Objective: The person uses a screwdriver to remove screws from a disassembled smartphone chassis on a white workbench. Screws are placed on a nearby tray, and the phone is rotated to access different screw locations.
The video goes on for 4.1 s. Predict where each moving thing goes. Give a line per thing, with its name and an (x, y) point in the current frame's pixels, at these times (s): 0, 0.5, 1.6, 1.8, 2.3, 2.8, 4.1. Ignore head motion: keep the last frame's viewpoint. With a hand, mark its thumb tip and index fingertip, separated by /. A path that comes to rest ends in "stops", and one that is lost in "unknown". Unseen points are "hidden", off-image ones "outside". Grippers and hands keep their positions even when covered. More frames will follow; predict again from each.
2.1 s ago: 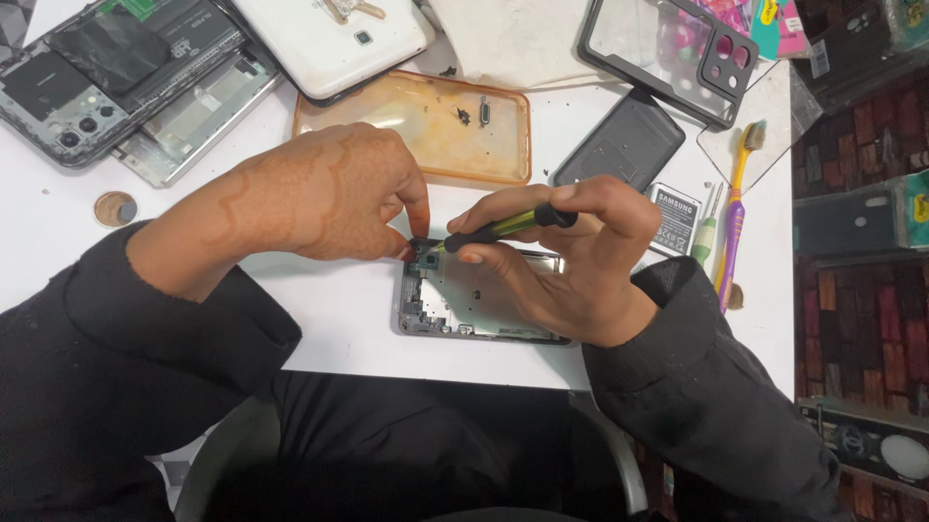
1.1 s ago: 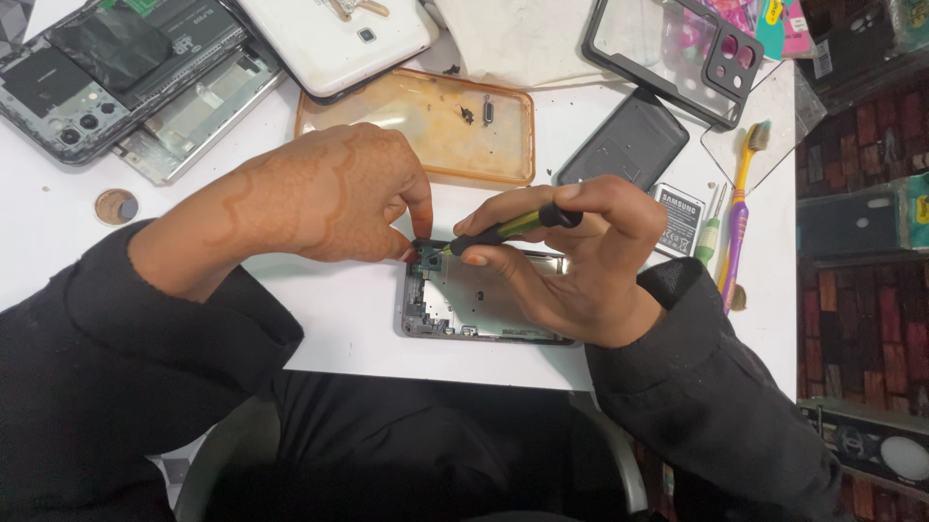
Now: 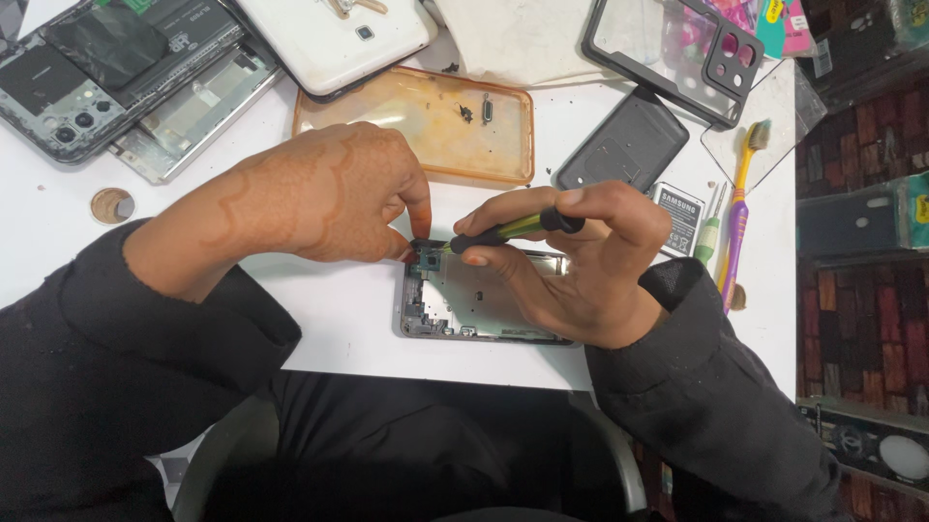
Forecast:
green and black screwdriver: (512, 229) (512, 227) (540, 226) (542, 223) (564, 179) (455, 259) (542, 187)
open smartphone chassis with silver plate: (488, 294) (488, 294) (483, 297) (479, 301) (470, 311) (478, 305) (514, 209)
left hand: (407, 261)/(421, 237) (407, 261)/(421, 237) (400, 244)/(416, 247) (399, 250)/(416, 249) (421, 225)/(427, 220) (388, 329)/(434, 228) (431, 216)/(447, 154)
right hand: (475, 243)/(556, 208) (476, 244)/(556, 204) (493, 238)/(595, 191) (499, 237)/(590, 190) (534, 197)/(606, 116) (460, 276)/(429, 247) (493, 209)/(512, 170)

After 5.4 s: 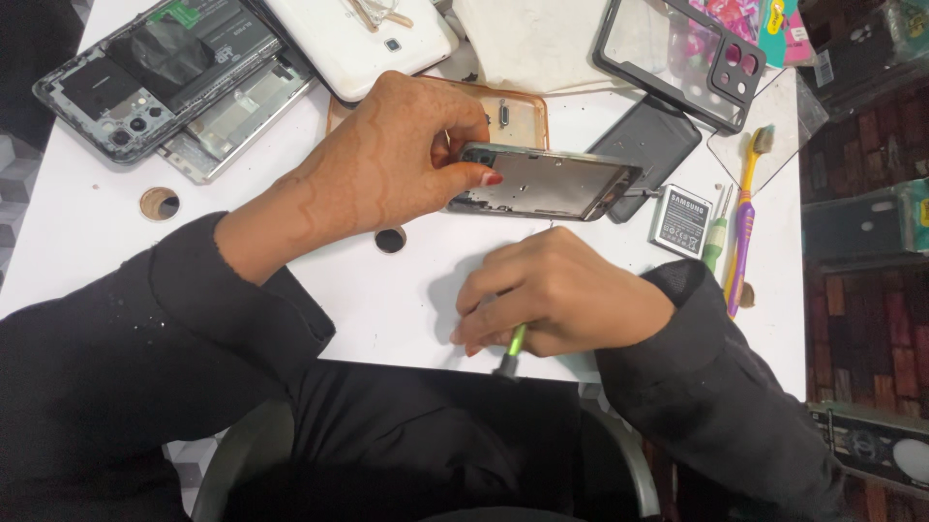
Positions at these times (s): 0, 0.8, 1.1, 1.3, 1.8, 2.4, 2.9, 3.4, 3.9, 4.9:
green and black screwdriver: (525, 316) (558, 260) (568, 259) (562, 262) (595, 275) (584, 276) (564, 283) (591, 268) (585, 267) (553, 283)
open smartphone chassis with silver plate: (543, 183) (510, 251) (507, 257) (514, 257) (513, 257) (517, 261) (513, 258) (515, 262) stops
left hand: (489, 183)/(481, 147) (458, 212)/(456, 202) (461, 213)/(460, 204) (460, 301)/(503, 200) (447, 329)/(521, 213) (444, 331)/(510, 223) (443, 333)/(510, 220) (443, 334)/(509, 224) (448, 330)/(514, 225) (451, 328)/(526, 209)
right hand: (484, 354)/(462, 339) (518, 253)/(503, 244) (542, 247)/(515, 235) (511, 247)/(520, 206) (535, 274)/(537, 254) (536, 293)/(524, 274) (535, 279)/(523, 268) (581, 277)/(541, 274) (564, 270)/(537, 270) (539, 284)/(509, 289)

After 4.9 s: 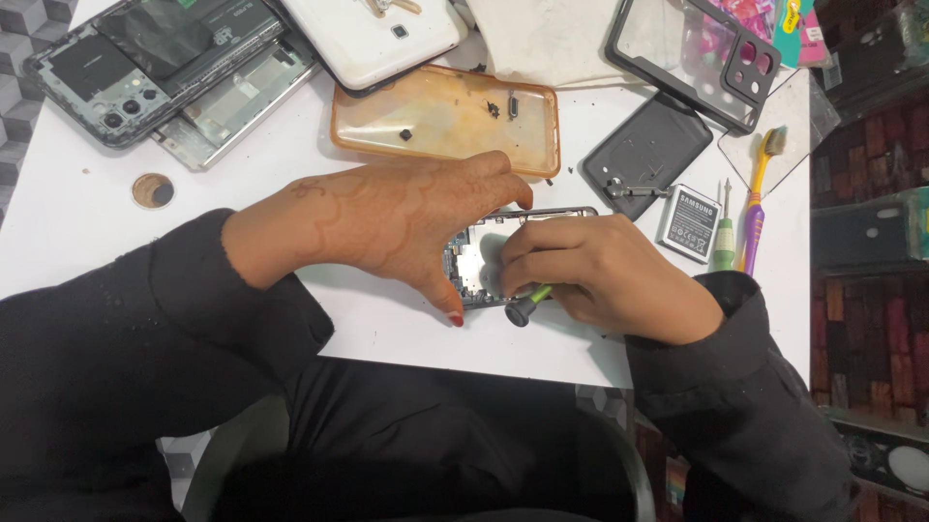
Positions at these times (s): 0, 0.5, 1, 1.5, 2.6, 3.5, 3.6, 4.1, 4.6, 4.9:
green and black screwdriver: (555, 283) (553, 288) (554, 292) (554, 284) (542, 273) (538, 272) (538, 272) (531, 289) (534, 270) (541, 271)
right hand: (540, 283)/(510, 287) (535, 282)/(514, 289) (545, 283)/(513, 288) (532, 287)/(507, 284) (526, 298)/(503, 276) (532, 296)/(502, 279) (532, 296)/(502, 279) (521, 297)/(503, 286) (538, 277)/(519, 262) (539, 282)/(523, 265)

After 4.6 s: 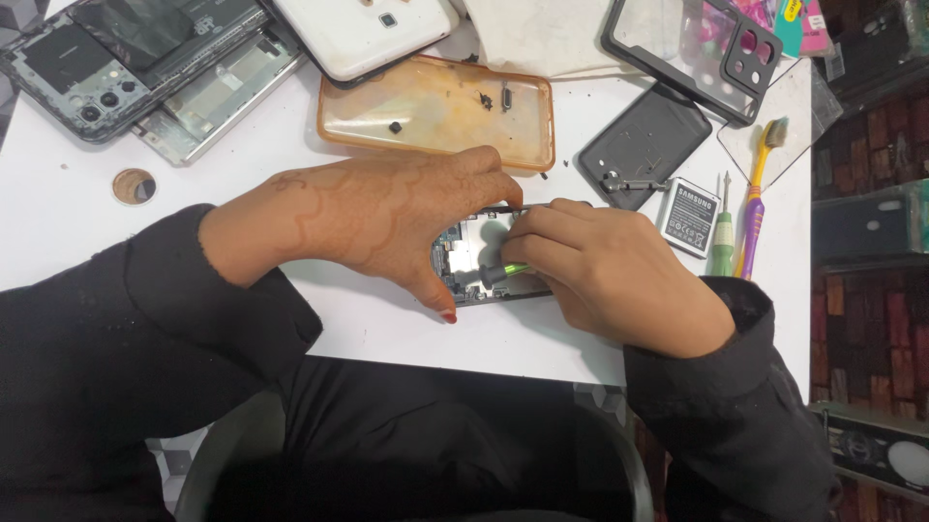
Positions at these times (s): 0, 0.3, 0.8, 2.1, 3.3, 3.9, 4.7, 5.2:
right hand: (536, 272)/(516, 257) (536, 277)/(520, 260) (539, 268)/(520, 243) (543, 273)/(517, 259) (530, 297)/(516, 271) (539, 278)/(512, 263) (538, 281)/(516, 264) (540, 272)/(519, 259)

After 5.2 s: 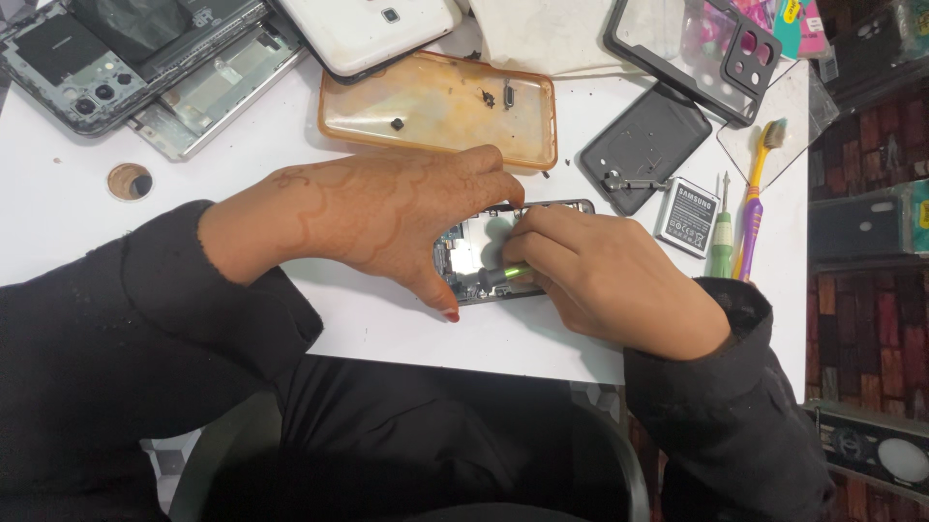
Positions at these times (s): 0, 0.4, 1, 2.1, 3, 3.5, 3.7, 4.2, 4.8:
green and black screwdriver: (530, 268) (525, 277) (537, 281) (543, 278) (546, 274) (546, 274) (547, 275) (548, 272) (549, 252)
open smartphone chassis with silver plate: (517, 251) (518, 253) (526, 253) (532, 252) stops
left hand: (444, 322)/(516, 204) (445, 320)/(516, 204) (454, 320)/(528, 204) (455, 319)/(528, 212) (459, 318)/(529, 214) stops
right hand: (539, 270)/(517, 257) (531, 284)/(511, 270) (545, 286)/(516, 273) (539, 293)/(524, 271) (544, 293)/(526, 268) (548, 291)/(522, 268) (548, 293)/(523, 268) (545, 293)/(528, 269) (521, 289)/(523, 255)

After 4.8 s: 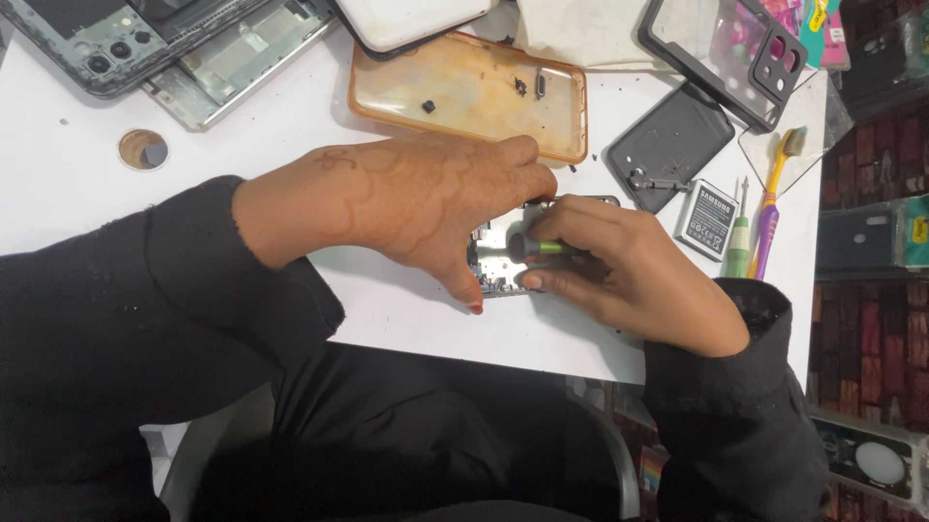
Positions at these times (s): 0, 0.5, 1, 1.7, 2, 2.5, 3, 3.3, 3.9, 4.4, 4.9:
green and black screwdriver: (559, 248) (563, 241) (564, 242) (563, 244) (558, 253) stops
right hand: (528, 284)/(532, 249) (531, 274)/(533, 249) (535, 278)/(532, 252) (533, 282)/(534, 253) (534, 285)/(530, 252) (540, 289)/(535, 259) (546, 285)/(537, 254) (545, 279)/(537, 248) (546, 278)/(537, 247) (544, 276)/(537, 247) (557, 279)/(541, 256)

